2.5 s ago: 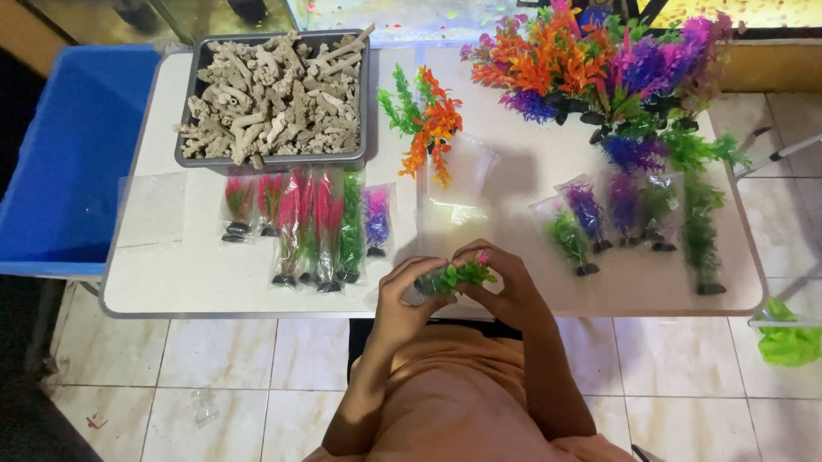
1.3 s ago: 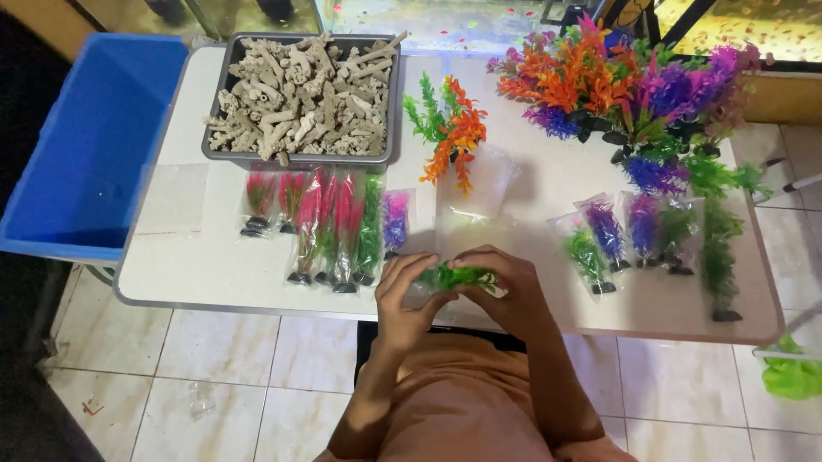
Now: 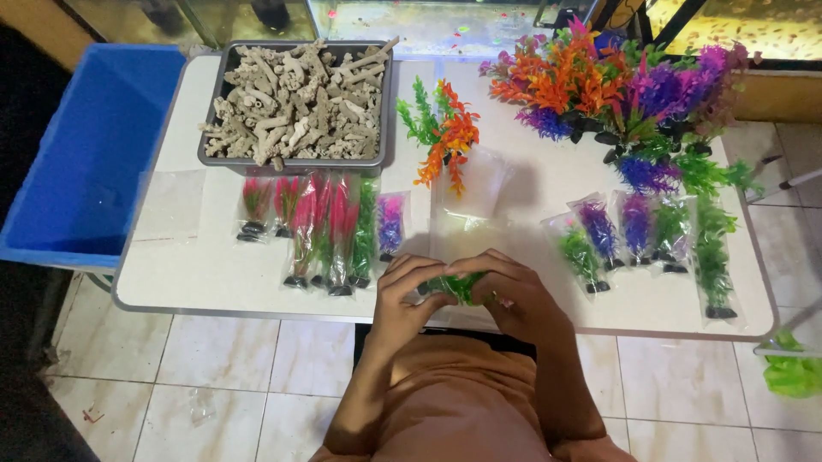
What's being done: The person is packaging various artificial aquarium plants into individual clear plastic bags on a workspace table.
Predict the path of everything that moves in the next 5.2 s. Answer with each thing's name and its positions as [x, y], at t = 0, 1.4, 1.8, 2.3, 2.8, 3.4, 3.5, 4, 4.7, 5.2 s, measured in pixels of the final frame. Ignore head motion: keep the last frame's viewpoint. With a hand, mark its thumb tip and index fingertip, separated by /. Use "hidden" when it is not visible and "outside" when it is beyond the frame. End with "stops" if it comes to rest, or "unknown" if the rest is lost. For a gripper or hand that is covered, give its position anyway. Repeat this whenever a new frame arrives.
green plastic plant with pink tip: [455, 285] [454, 284] [453, 290] [466, 280] [463, 293] [468, 273] [470, 273] [465, 281] [464, 263] [479, 287]
clear plastic bag: [434, 289] [444, 289] [444, 295] [458, 282] [456, 295] [462, 276] [463, 275] [461, 282] [460, 275] [494, 312]
left hand: [455, 291]/[452, 269] [476, 296]/[461, 257] [473, 293]/[470, 270] [473, 285]/[468, 259] [479, 312]/[484, 268] [493, 295]/[478, 230] [493, 303]/[480, 235] [481, 278]/[480, 259] [485, 304]/[459, 235] [468, 286]/[466, 284]
right hand: [468, 281]/[472, 303] [471, 287]/[473, 280] [465, 286]/[466, 289] [468, 293]/[474, 254] [481, 292]/[480, 301] [489, 268]/[484, 275] [488, 269]/[486, 277] [477, 275]/[469, 283] [476, 272]/[473, 277] [487, 272]/[484, 272]

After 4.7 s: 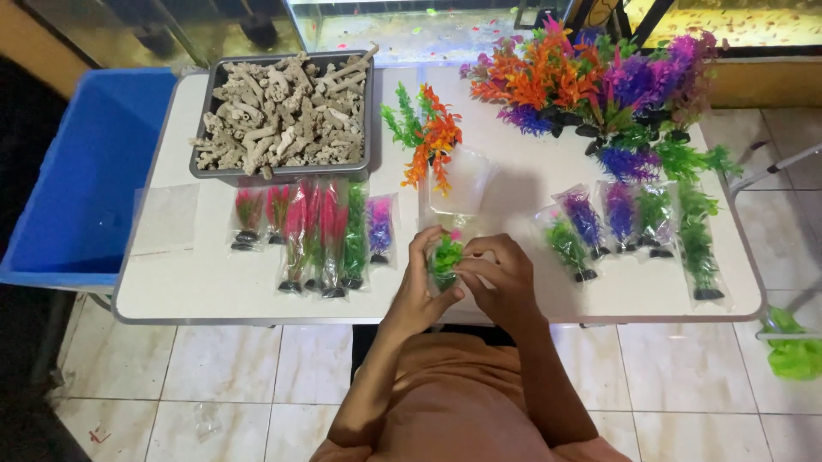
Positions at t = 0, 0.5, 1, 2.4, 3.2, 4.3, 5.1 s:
green plastic plant with pink tip: [446, 257] [461, 279] [454, 306] [572, 416] [478, 308] [478, 292] [469, 309]
clear plastic bag: [443, 268] [476, 302] [451, 330] [569, 426] [474, 329] [476, 292] [464, 309]
left hand: [468, 295]/[440, 230] [450, 278]/[448, 277] [453, 307]/[441, 305] [551, 428]/[562, 425] [480, 310]/[478, 316] [460, 292]/[452, 292] [446, 290]/[454, 285]
right hand: [458, 265]/[455, 270] [467, 263]/[465, 264] [510, 235]/[473, 240] [374, 374]/[388, 389] [468, 299]/[468, 284] [462, 308]/[479, 273] [464, 326]/[463, 284]

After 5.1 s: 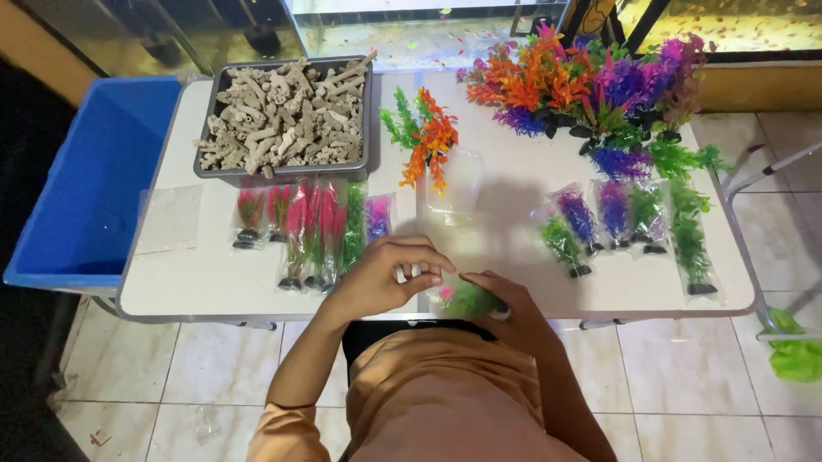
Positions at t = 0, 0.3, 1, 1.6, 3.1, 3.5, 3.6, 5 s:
green plastic plant with pink tip: [467, 300] [463, 295] [465, 266] [462, 225] [454, 241] [471, 236] [465, 241] [448, 259]
clear plastic bag: [462, 300] [460, 294] [464, 264] [462, 213] [461, 221] [471, 227] [467, 232] [449, 251]
left hand: [444, 278]/[452, 272] [441, 263]/[449, 256] [485, 274]/[468, 240] [445, 229]/[439, 197] [446, 213]/[456, 211] [459, 215]/[459, 214] [459, 210]/[458, 210] [441, 241]/[436, 236]
right hand: [462, 317]/[461, 275] [465, 316]/[464, 276] [474, 291]/[490, 264] [481, 206]/[487, 206] [481, 204]/[482, 198] [482, 209]/[468, 209] [489, 209]/[482, 209] [469, 246]/[475, 245]

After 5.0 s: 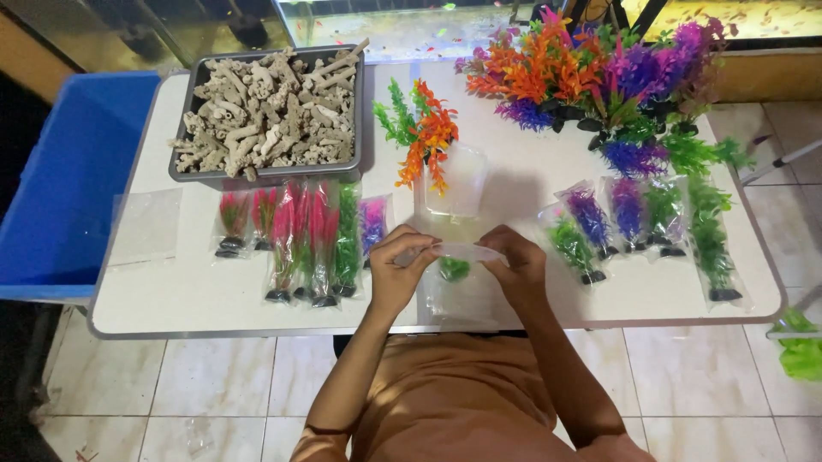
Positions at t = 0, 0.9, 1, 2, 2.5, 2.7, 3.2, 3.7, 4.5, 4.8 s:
green plastic plant with pink tip: [453, 268] [463, 280] [464, 278] [464, 269] [468, 269] [475, 279] [463, 290] stops
clear plastic bag: [455, 259] [465, 266] [465, 264] [464, 266] [468, 266] [475, 274] [463, 287] stops
left hand: [445, 248]/[440, 243] [454, 262]/[452, 258] [452, 260]/[450, 250] [464, 278]/[458, 244] [460, 266]/[460, 249] [457, 288]/[467, 257] [465, 305]/[458, 269] [476, 307]/[471, 283] [484, 298]/[473, 293] [482, 294]/[471, 291]
right hand: [476, 253]/[483, 251] [488, 254]/[487, 259] [488, 255]/[489, 248] [460, 283]/[470, 240] [479, 275]/[475, 234] [504, 286]/[477, 256] [478, 307]/[463, 270] [485, 303]/[483, 291] [472, 295]/[491, 283] [473, 293]/[490, 282]

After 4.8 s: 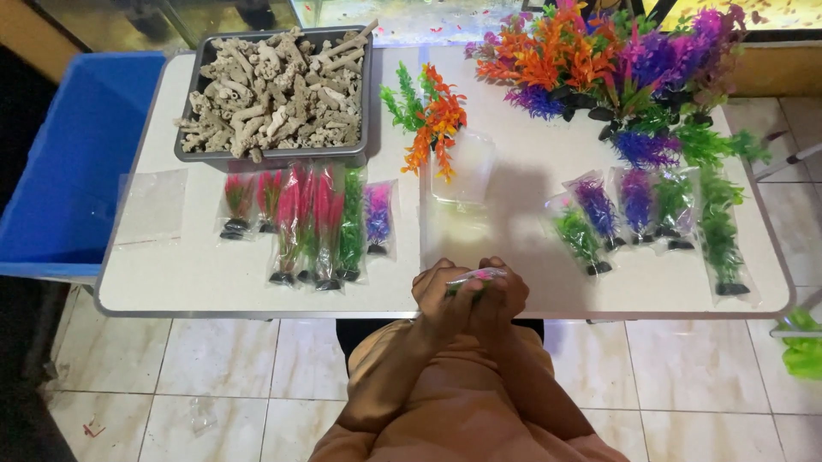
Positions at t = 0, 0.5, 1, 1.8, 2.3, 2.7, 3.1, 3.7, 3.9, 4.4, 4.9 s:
green plastic plant with pink tip: [470, 281] [416, 244] [358, 205] [357, 191] [360, 212] stops
clear plastic bag: [473, 278] [415, 240] [358, 203] [357, 188] [360, 211] stops
clear plastic bag: hidden hidden hidden [467, 167] [467, 167] [478, 162] [485, 162] [489, 230] [476, 224] [411, 218] [363, 238]
left hand: [487, 280]/[476, 278] [417, 245]/[396, 225] [361, 204]/[347, 195] [387, 218]/[378, 193] [453, 205]/[476, 184] [465, 185]/[474, 173] [464, 172]/[470, 155] [463, 242]/[450, 218] [462, 245]/[439, 218] [406, 237]/[415, 198] [363, 235]/[375, 211]
right hand: [477, 282]/[495, 270] [433, 206]/[418, 221] [386, 222]/[381, 201] [433, 225]/[426, 202] [480, 262]/[478, 233] [495, 255]/[484, 230] [483, 262]/[475, 238] [519, 254]/[521, 245] [521, 248]/[522, 249] [495, 270]/[492, 270] [481, 295]/[471, 294]

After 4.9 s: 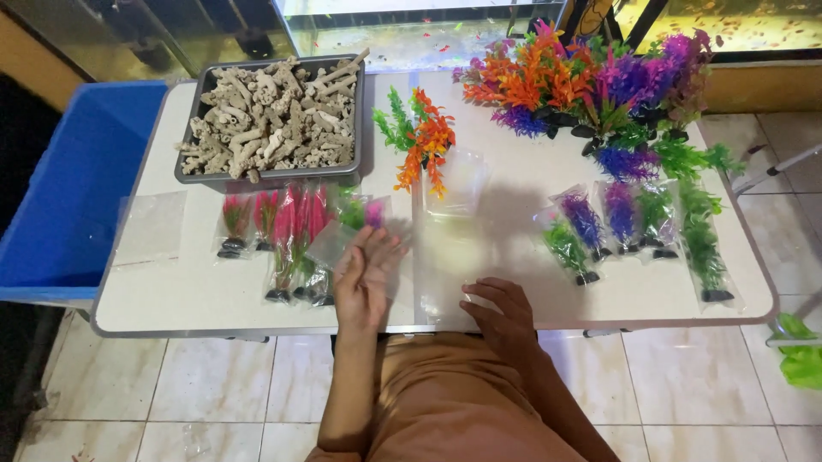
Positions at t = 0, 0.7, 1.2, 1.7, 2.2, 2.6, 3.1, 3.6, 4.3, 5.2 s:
clear plastic bag: [353, 254] [463, 310] [464, 307] [464, 312] [460, 314] [460, 315] [459, 320] [455, 337] hidden [450, 315]
left hand: [354, 251]/[365, 228] [447, 290]/[464, 285] [449, 308]/[479, 288] [442, 306]/[476, 291] [443, 301]/[471, 292] [430, 311]/[469, 290] [471, 337]/[477, 296] [465, 371]/[480, 309] [470, 364]/[483, 325] [417, 336]/[451, 278]
right hand: [469, 307]/[460, 306] [484, 330]/[489, 329] [485, 312]/[490, 311] [473, 319]/[487, 312] [461, 326]/[474, 309] [460, 334]/[468, 317] [457, 336]/[461, 321] [458, 386]/[450, 342] [459, 399]/[449, 368] [468, 369]/[452, 328]

